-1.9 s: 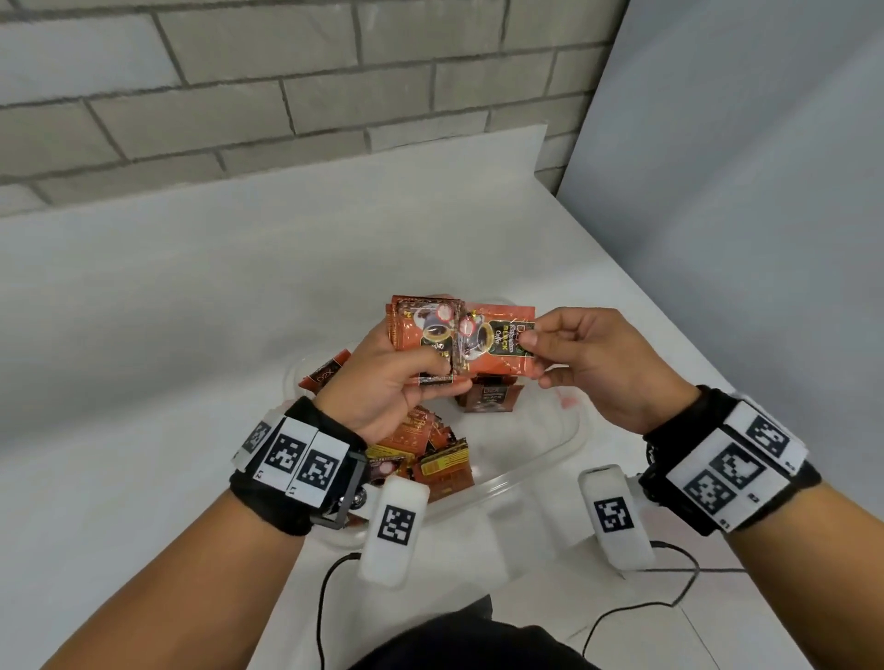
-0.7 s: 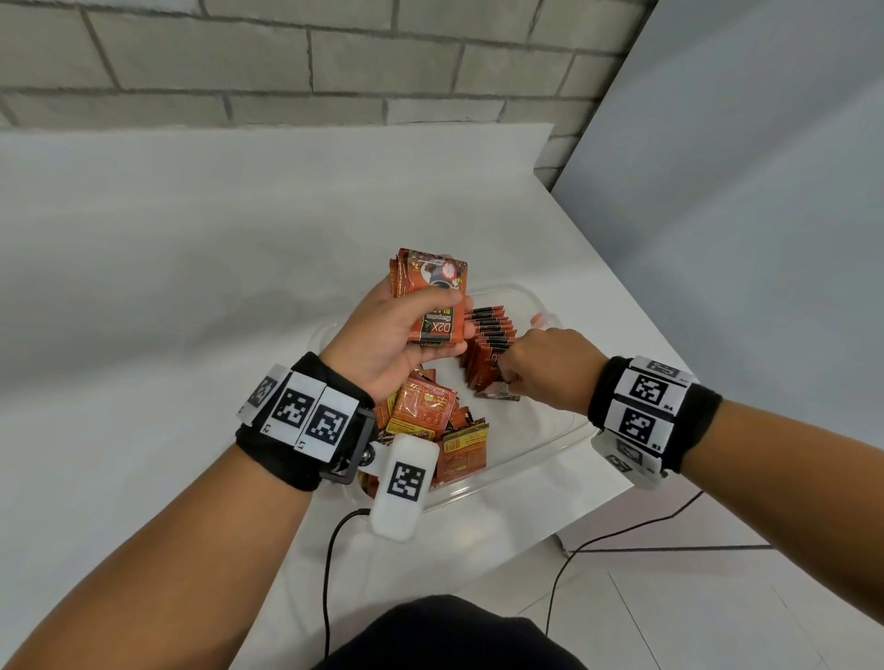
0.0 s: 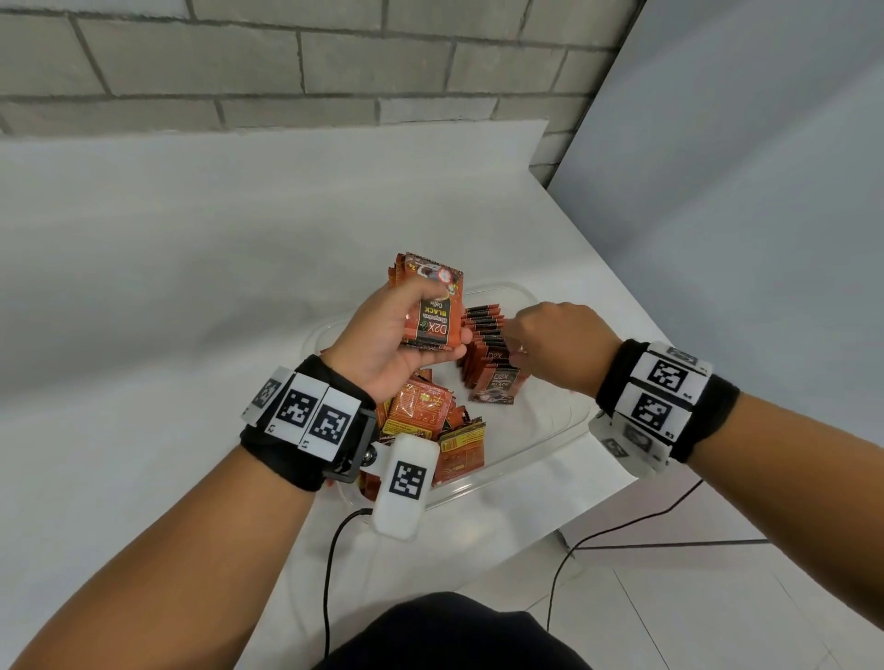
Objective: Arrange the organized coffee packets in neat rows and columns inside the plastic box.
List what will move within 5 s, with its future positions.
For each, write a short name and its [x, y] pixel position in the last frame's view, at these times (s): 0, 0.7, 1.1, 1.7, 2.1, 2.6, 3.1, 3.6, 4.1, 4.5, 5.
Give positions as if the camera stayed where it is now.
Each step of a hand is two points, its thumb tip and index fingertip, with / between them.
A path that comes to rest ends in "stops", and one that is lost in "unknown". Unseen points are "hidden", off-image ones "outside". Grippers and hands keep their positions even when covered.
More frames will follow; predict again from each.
stack of orange coffee packets: [428, 300] [446, 308] [435, 297] [417, 294] [421, 299] [424, 303] [432, 309] [460, 313] [464, 321] [440, 322] [439, 321]
orange coffee packet: hidden [507, 323] [494, 318] [500, 389] [497, 385] [498, 388] [502, 386] [503, 391] [503, 391] hidden hidden
orange coffee packet: hidden hidden hidden hidden hidden hidden hidden [489, 340] [514, 336] [514, 374] [500, 386]
left hand: [447, 285]/[457, 287] [487, 302]/[488, 289] [474, 316]/[471, 278] [441, 279]/[443, 272] [444, 285]/[445, 279] [446, 288]/[448, 282] [444, 293]/[458, 294] [504, 334]/[509, 308] [504, 349]/[510, 318] [469, 298]/[467, 302] [464, 300]/[464, 305]
right hand: [510, 347]/[518, 344] [519, 309]/[503, 291] [515, 321]/[512, 313] [516, 380]/[512, 384] [513, 369]/[516, 373] [512, 373]/[519, 369] [513, 348]/[522, 347] [501, 359]/[518, 344] [530, 345]/[525, 337] [539, 360]/[531, 362] [516, 376]/[515, 378]

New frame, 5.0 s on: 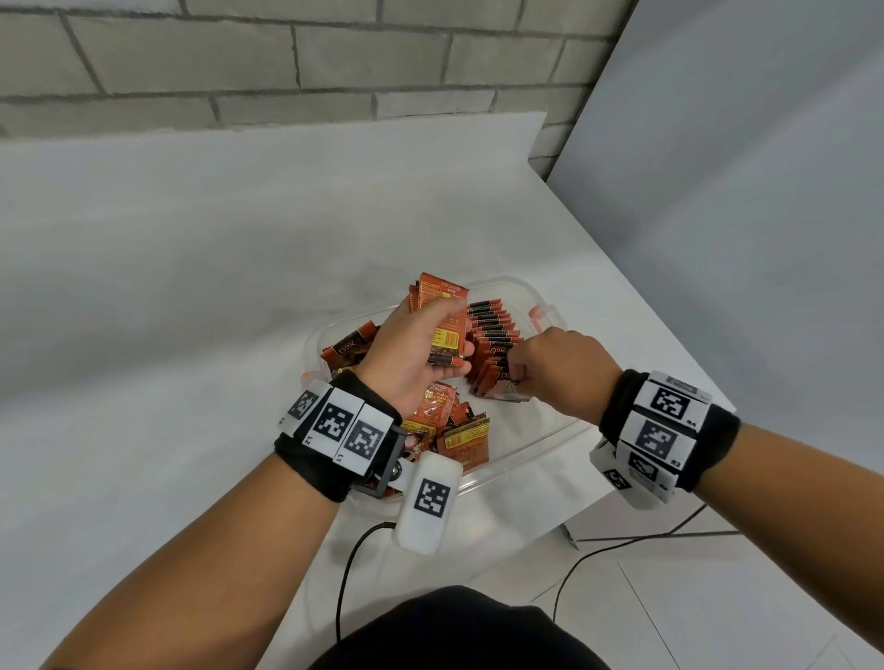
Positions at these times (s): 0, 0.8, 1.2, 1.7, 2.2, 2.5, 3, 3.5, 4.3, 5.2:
stack of orange coffee packets: [441, 318] [442, 321] [446, 324] [450, 327] [446, 311] [448, 310] [449, 308] [420, 313] [431, 320] [437, 326]
orange coffee packet: hidden hidden hidden [488, 342] [488, 331] [501, 320] [510, 324] [506, 373] [503, 389] [513, 393]
left hand: [465, 296]/[465, 301] [466, 300]/[467, 303] [467, 303]/[467, 305] [499, 332]/[499, 314] [489, 321]/[492, 291] [492, 322]/[492, 287] [486, 317]/[481, 285] [445, 293]/[443, 283] [454, 297]/[456, 288] [480, 333]/[483, 313]
right hand: [519, 371]/[518, 373] [511, 370]/[516, 365] [508, 373]/[517, 359] [503, 336]/[504, 307] [508, 379]/[509, 350] [512, 345]/[516, 330] [529, 319]/[525, 314] [515, 361]/[510, 358] [516, 367]/[521, 375] [494, 323]/[497, 309]

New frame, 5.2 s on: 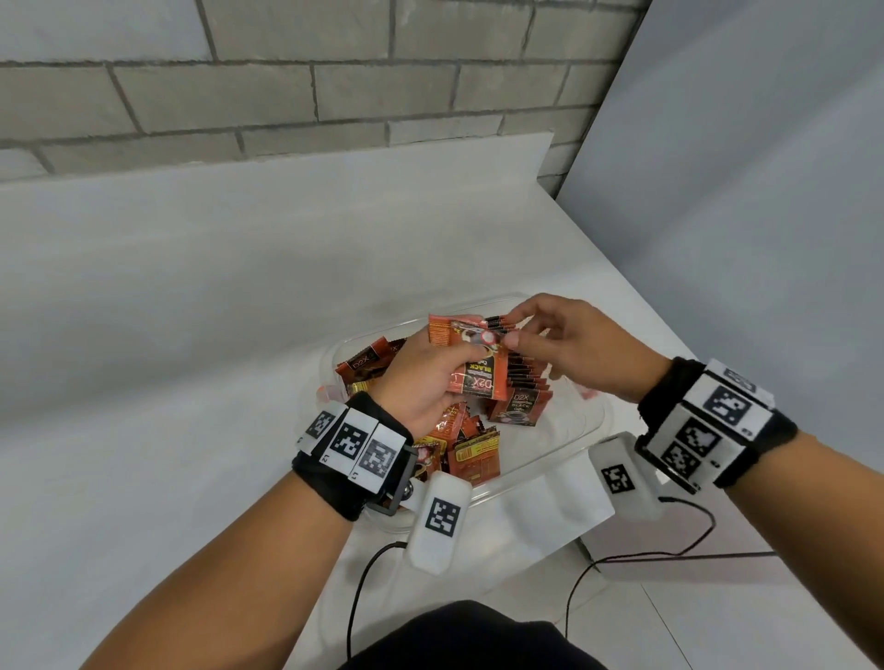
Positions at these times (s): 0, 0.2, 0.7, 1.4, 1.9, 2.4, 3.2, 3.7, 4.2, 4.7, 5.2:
orange coffee packet: [479, 365] [488, 361] [510, 345] [532, 407] [521, 413] [522, 413] [523, 414] [523, 414] [523, 414] [523, 414] hidden
orange coffee packet: hidden hidden hidden hidden hidden hidden [496, 363] [501, 341] [502, 340] [510, 345] [526, 420]
left hand: [488, 347]/[490, 328] [495, 354]/[497, 330] [494, 357]/[497, 334] [451, 324]/[455, 317] [456, 329]/[461, 321] [462, 328]/[467, 320] [500, 349]/[499, 329] [485, 349]/[487, 325] [495, 364]/[498, 333] [487, 359]/[488, 320] [448, 325]/[457, 306]
right hand: [501, 337]/[504, 324] [491, 360]/[502, 324] [523, 339]/[510, 303] [551, 391]/[545, 393] [540, 388]/[540, 398] [535, 385]/[535, 390] [509, 347]/[502, 322] [511, 388]/[513, 364] [512, 352]/[527, 326] [528, 346]/[526, 331] [543, 409]/[540, 409]

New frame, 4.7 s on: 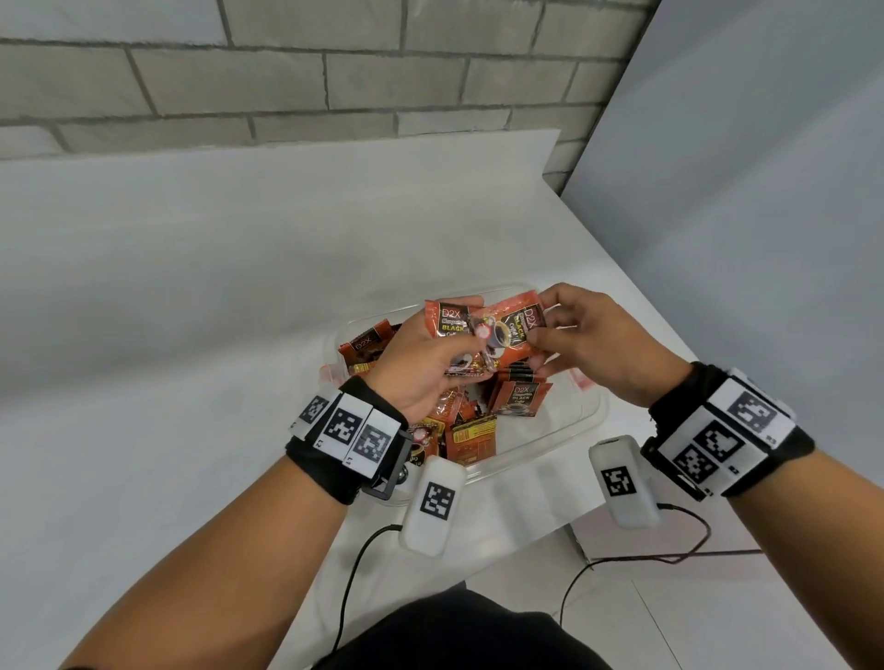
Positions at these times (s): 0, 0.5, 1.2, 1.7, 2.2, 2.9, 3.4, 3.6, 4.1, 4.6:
orange coffee packet: [510, 329] [523, 405] [518, 405] [517, 402] [521, 398] [529, 403] [529, 403] [529, 403] hidden hidden
orange coffee packet: hidden [431, 326] [438, 328] [444, 329] [451, 332] [527, 320] [555, 356] [555, 382] [528, 394] [523, 402]
left hand: [487, 341]/[489, 304] [449, 308]/[459, 289] [456, 312]/[467, 295] [460, 312]/[473, 295] [458, 313]/[463, 314] [507, 296]/[508, 294] [555, 308]/[534, 318] [516, 294]/[516, 318] [501, 313]/[509, 328] [501, 324]/[497, 341]
right hand: [527, 331]/[525, 316] [540, 395]/[537, 395] [535, 385]/[541, 383] [527, 385]/[529, 375] [521, 373]/[535, 359] [525, 353]/[528, 352] [555, 334]/[542, 315] [559, 367]/[558, 365] [541, 396]/[545, 397] [534, 383]/[537, 381]

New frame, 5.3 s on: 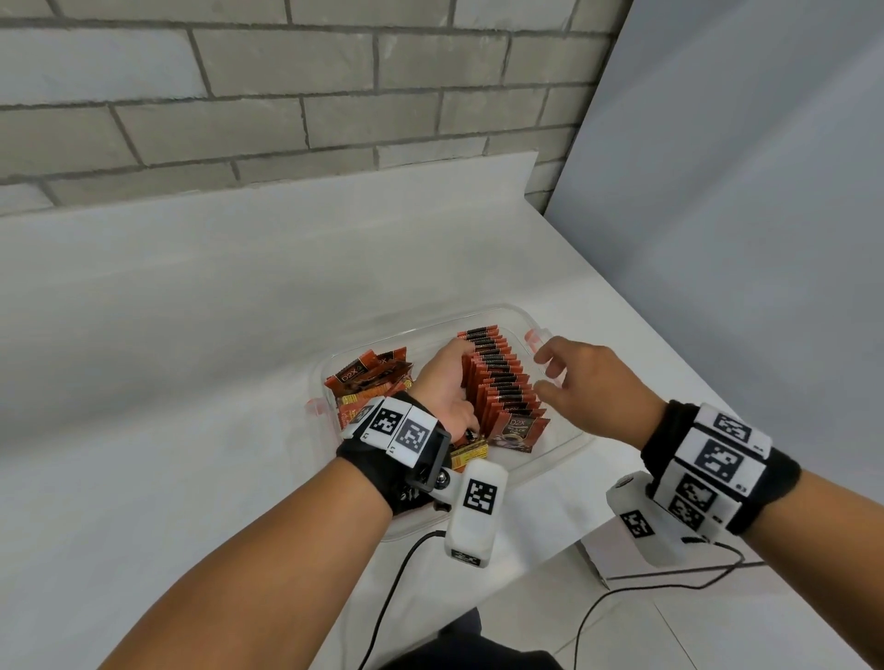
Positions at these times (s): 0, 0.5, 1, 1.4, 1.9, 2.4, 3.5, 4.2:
bunch of orange coffee packets: hidden [409, 434] [396, 448] [387, 447] [380, 457] [382, 458] [391, 450] [385, 448]
left hand: [484, 349]/[494, 367] [340, 287]/[356, 296] [326, 383]/[320, 357] stops
right hand: [530, 379]/[531, 356] [462, 424]/[457, 398] [421, 444]/[404, 401] [398, 451]/[398, 449] [394, 485]/[390, 462] [404, 486]/[380, 464] [408, 479]/[377, 454] [387, 478]/[383, 462]

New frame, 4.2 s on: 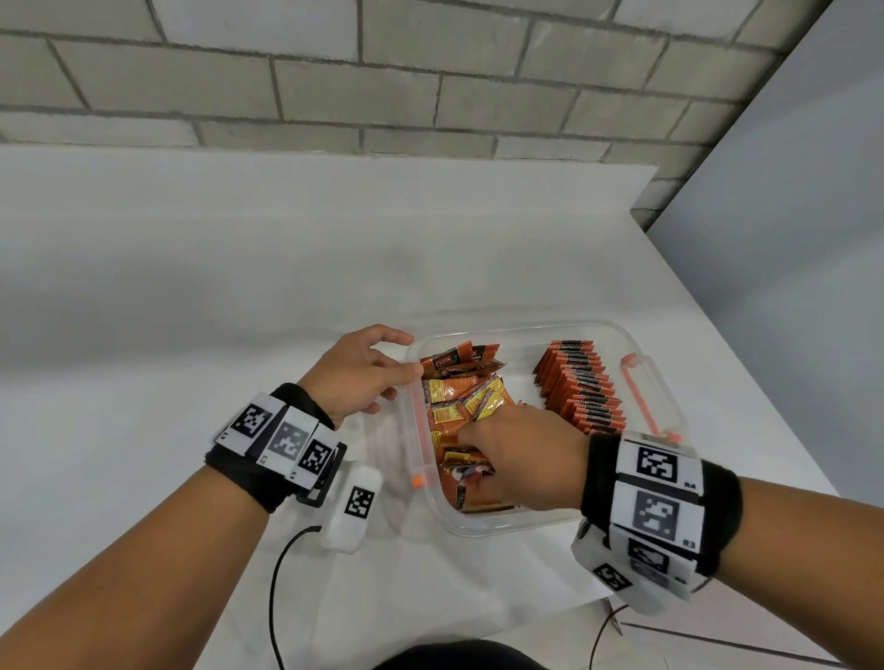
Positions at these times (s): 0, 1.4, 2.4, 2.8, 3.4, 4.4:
bunch of orange coffee packets: [472, 442] [559, 310] [569, 324] [582, 342] [588, 363] [609, 383]
left hand: [425, 360]/[416, 336] [574, 316]/[587, 315] [572, 344]/[558, 332] [557, 336]/[564, 329] [581, 326]/[581, 327] [588, 359]/[597, 359]
right hand: [468, 472]/[463, 455] [585, 322]/[570, 315] [599, 337]/[590, 320] [627, 343]/[622, 325] [606, 374]/[592, 352] [630, 393]/[616, 367]

